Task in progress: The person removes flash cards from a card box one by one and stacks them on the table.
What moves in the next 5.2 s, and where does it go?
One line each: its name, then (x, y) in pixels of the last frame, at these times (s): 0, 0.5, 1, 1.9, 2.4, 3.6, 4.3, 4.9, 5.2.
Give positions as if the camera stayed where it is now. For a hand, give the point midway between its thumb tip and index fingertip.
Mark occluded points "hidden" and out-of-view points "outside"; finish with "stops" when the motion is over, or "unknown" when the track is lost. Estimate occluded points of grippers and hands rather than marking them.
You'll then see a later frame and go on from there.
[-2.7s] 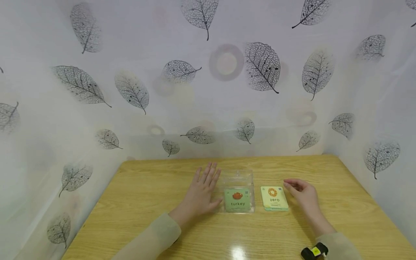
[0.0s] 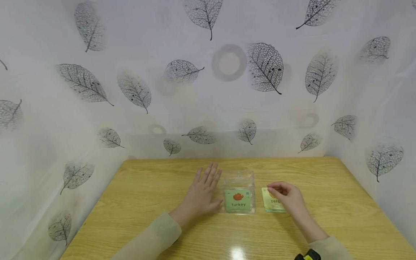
right hand: (269, 189) (266, 189) (262, 191) (256, 195) (254, 196) stops

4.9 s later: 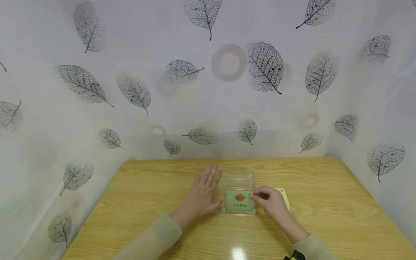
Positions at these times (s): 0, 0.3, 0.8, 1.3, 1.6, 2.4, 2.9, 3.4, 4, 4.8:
green turkey flash card: (240, 201) (241, 200) (242, 200) (242, 199) (243, 199) (243, 198) (243, 197) (243, 195) (245, 194) (250, 194)
right hand: (251, 196) (251, 195) (252, 195) (253, 193) (253, 193) (254, 191) (253, 190) (254, 188) (256, 186) (261, 184)

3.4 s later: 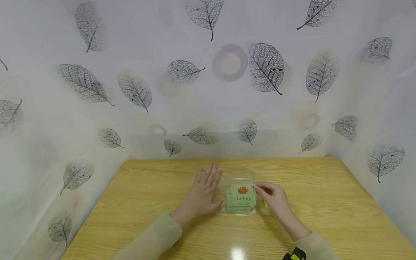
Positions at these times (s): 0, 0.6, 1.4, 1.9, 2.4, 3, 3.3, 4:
green turkey flash card: (243, 195) (246, 194) (250, 194) (253, 194) (256, 194) (260, 193) (262, 193) (266, 192)
right hand: (254, 188) (257, 186) (261, 184) (263, 184) (267, 184) (271, 183) (273, 183) (277, 183)

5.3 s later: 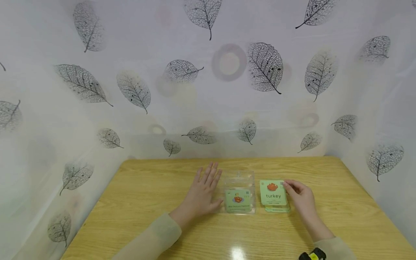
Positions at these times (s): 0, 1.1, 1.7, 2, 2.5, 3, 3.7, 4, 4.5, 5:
green turkey flash card: (273, 192) (276, 198) (277, 197) (276, 198) (277, 198) (272, 201) stops

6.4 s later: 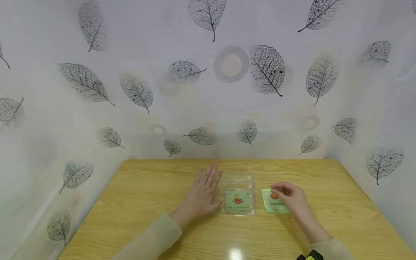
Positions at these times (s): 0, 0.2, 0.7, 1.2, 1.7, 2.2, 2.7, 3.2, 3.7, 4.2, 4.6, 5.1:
right hand: (272, 190) (270, 190) (266, 192) (262, 193) (259, 195) (257, 196) (254, 196) (253, 196) (252, 195) stops

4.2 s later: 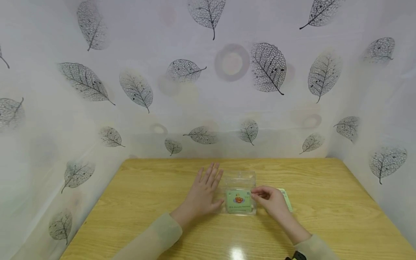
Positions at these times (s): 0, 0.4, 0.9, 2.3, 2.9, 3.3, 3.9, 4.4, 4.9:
green flash card with colorful picture: (239, 201) (240, 201) (240, 201) (241, 200) (241, 200) (243, 198) (243, 197) (243, 195) (245, 193)
right hand: (252, 195) (250, 196) (250, 196) (251, 194) (253, 193) (253, 191) (254, 189) (255, 186) (256, 184)

